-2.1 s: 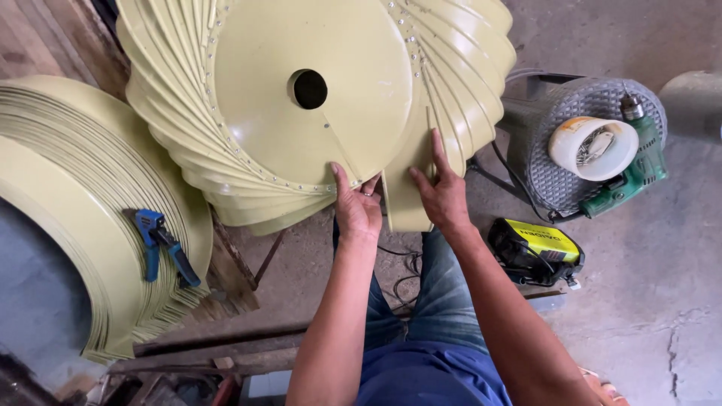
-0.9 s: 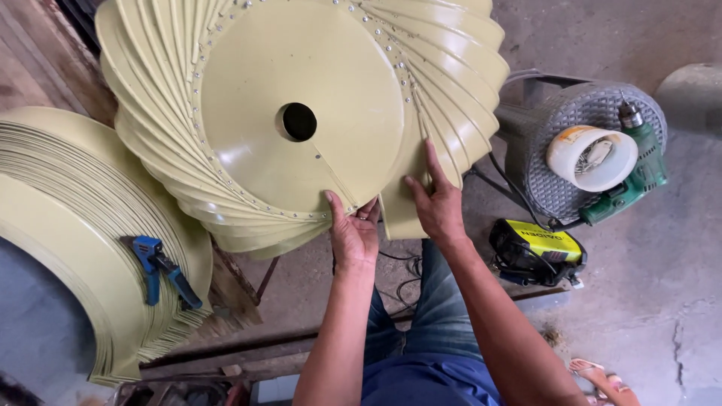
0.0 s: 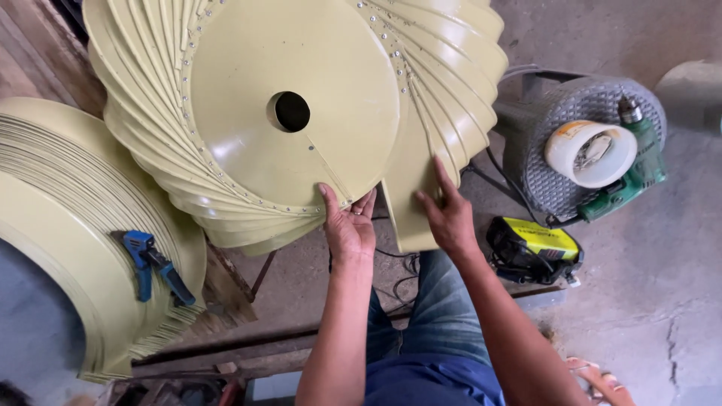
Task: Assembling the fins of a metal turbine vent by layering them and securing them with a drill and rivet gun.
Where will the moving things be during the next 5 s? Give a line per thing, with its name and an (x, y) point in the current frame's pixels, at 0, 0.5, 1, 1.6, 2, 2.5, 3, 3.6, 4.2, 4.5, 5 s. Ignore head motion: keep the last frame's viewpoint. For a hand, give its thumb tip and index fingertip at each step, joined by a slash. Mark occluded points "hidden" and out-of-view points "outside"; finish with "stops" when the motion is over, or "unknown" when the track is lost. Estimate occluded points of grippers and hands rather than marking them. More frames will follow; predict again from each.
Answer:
pale yellow turbine vent: (293, 101) (293, 100) (293, 99) (292, 101) (293, 98) (294, 95) (301, 96) (301, 80) (311, 70) (315, 67) (331, 60)
curved pale yellow metal fin: (410, 196) (402, 194) (399, 196) (399, 201) (400, 200) (401, 197) (402, 204) (401, 191) (402, 176) (390, 185) (390, 185)
left hand: (321, 187)/(342, 174) (321, 188)/(343, 174) (322, 188)/(339, 174) (322, 187)/(341, 173) (320, 188)/(339, 173) (322, 187)/(340, 175) (323, 193)/(342, 179) (392, 152)/(377, 44) (399, 146)/(379, 38) (401, 148)/(382, 39) (396, 155)/(378, 44)
right hand: (418, 193)/(439, 152) (403, 175)/(428, 131) (396, 171)/(421, 124) (397, 168)/(422, 124) (399, 166)/(423, 122) (398, 166)/(421, 121) (399, 168)/(422, 124) (401, 165)/(426, 122) (439, 178)/(462, 157) (510, 178)/(520, 166) (598, 199)/(606, 198)

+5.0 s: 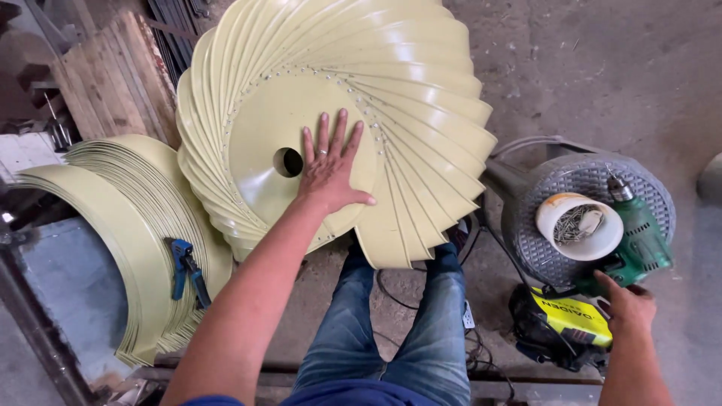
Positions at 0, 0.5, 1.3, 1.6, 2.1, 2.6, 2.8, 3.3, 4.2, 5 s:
pale yellow turbine vent: (322, 131) (324, 133) (313, 156) (310, 166) (312, 171) stops
green electric drill: (640, 239) (646, 239) (443, 281) (372, 229) (353, 217) (346, 209) (340, 202) (316, 184) (307, 177) (301, 175)
left hand: (371, 206)/(359, 121) (370, 208)/(356, 124) (364, 197)/(344, 119) (361, 199)/(344, 125) (363, 197)/(344, 126) (361, 197)/(345, 127) (362, 195)/(344, 127) (360, 195)/(345, 127) (359, 194)/(348, 129) (364, 191)/(346, 128)
right hand: (599, 273)/(613, 274) (630, 276)/(635, 274) (463, 328)/(486, 301) (391, 270)/(427, 238) (379, 259)/(411, 224) (377, 254)/(408, 219) (373, 247)/(406, 208) (353, 239)/(384, 200) (349, 243)/(376, 201) (348, 241)/(374, 200)

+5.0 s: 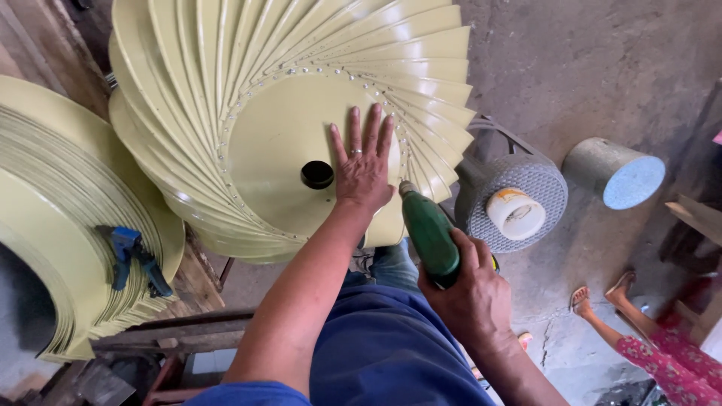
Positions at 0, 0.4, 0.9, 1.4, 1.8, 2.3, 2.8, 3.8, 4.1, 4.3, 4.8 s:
pale yellow turbine vent: (298, 135) (297, 135) (298, 132) (322, 136) (335, 144) (341, 144) (301, 151) stops
green electric drill: (430, 233) (430, 232) (428, 225) (564, 313) (589, 258) (558, 222) (557, 208) stops
blue hand rivet gun: (132, 257) (132, 257) (132, 257) (132, 257) (132, 257) (132, 257) (132, 257) (136, 261) (256, 290) (372, 274) (407, 237)
left hand: (397, 187)/(388, 113) (394, 190)/(387, 115) (397, 187)/(388, 119) (409, 203)/(412, 118) (416, 210)/(406, 126) (416, 211)/(393, 138) (378, 217)/(369, 190) (163, 284)/(111, 278) (277, 330)/(227, 312) (374, 324)/(340, 302) (378, 260)/(380, 263)
right hand: (425, 270)/(457, 229) (425, 265)/(457, 225) (421, 252)/(452, 216) (564, 345)/(588, 323) (611, 271)/(592, 259) (579, 233)/(555, 220) (550, 263)/(553, 264) (334, 296)/(342, 281) (286, 335)/(298, 286) (364, 294)/(357, 277) (402, 252)/(399, 243)

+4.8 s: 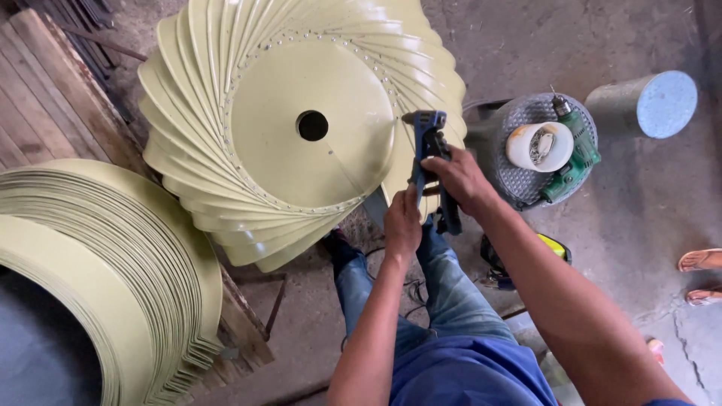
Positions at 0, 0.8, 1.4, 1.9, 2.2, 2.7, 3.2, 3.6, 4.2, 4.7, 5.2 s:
pale yellow turbine vent: (307, 124) (307, 124) (300, 110) (308, 107) (304, 106) (304, 108) (301, 103) (304, 103) (300, 108) (296, 107) (297, 115)
blue hand rivet gun: (430, 160) (430, 155) (429, 146) (429, 147) (423, 147) (436, 147) (435, 153) (429, 152) (425, 152) (426, 153) (418, 157)
left hand: (411, 188)/(417, 204) (423, 183)/(442, 196) (394, 142)/(381, 72) (400, 143)/(386, 73) (398, 142)/(386, 70) (397, 144)/(386, 74) (416, 99)/(385, 73) (414, 95)/(383, 76) (415, 102)/(380, 75) (415, 104)/(379, 76) (409, 105)/(379, 83)
right hand: (427, 160)/(423, 160) (417, 155)/(425, 153) (420, 155)/(426, 150) (409, 148)/(412, 133) (406, 155)/(416, 158) (426, 154)/(447, 152) (428, 148)/(440, 150) (429, 169)/(437, 154) (430, 173)/(441, 160) (424, 180)/(426, 177) (414, 182)/(420, 187)

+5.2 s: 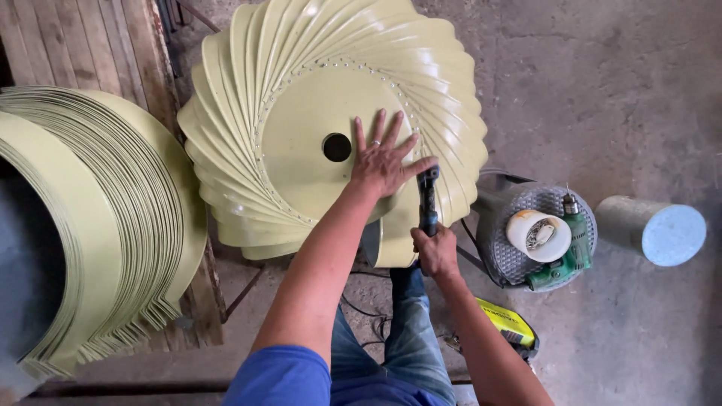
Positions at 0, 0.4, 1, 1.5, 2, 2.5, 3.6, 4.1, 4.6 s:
pale yellow turbine vent: (333, 135) (335, 139) (329, 143) (319, 131) (325, 125) (325, 117) (324, 112) (316, 109) (319, 119)
blue hand rivet gun: (428, 209) (429, 213) (432, 218) (451, 204) (478, 120) (470, 85) (451, 45) (449, 35) (440, 44)
left hand: (434, 166)/(415, 134) (438, 173)/(415, 140) (434, 177)/(410, 140) (418, 160)/(398, 137) (212, 109)/(197, 121) (206, 99)/(207, 126) (205, 125)/(205, 154) (183, 117)/(181, 137) (198, 140)/(202, 155)
right hand: (416, 230)/(420, 236) (418, 234)/(421, 243) (424, 244)/(429, 242) (422, 228)/(423, 220) (462, 136)/(461, 134) (459, 100)/(454, 103) (441, 64)/(437, 67) (439, 57)/(439, 61) (431, 70)/(432, 71)

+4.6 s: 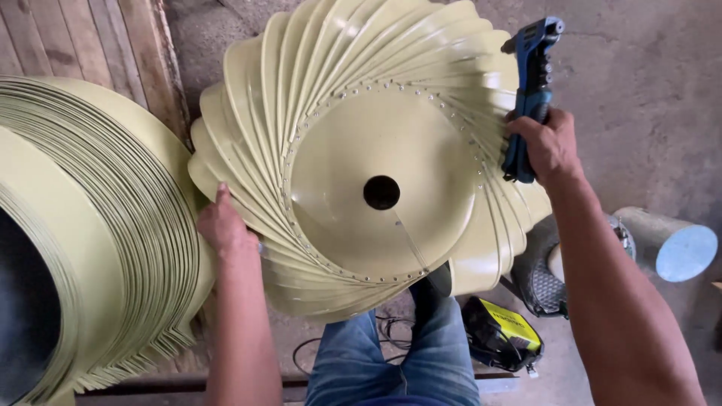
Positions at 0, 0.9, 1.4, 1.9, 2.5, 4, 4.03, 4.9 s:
pale yellow turbine vent: (370, 167) (388, 163) stops
blue hand rivet gun: (531, 95) (564, 271) (533, 306) (497, 302) (496, 318) outside outside outside
left hand: (220, 185)/(226, 203) (546, 350)/(515, 294) (523, 364)/(494, 352) (494, 359)/(467, 351) (486, 371)/(461, 364) outside outside outside
right hand: (515, 125)/(512, 121) (534, 306)/(522, 278) (580, 282)/(582, 273) (547, 240)/(548, 236) (573, 242)/(575, 239) outside outside outside

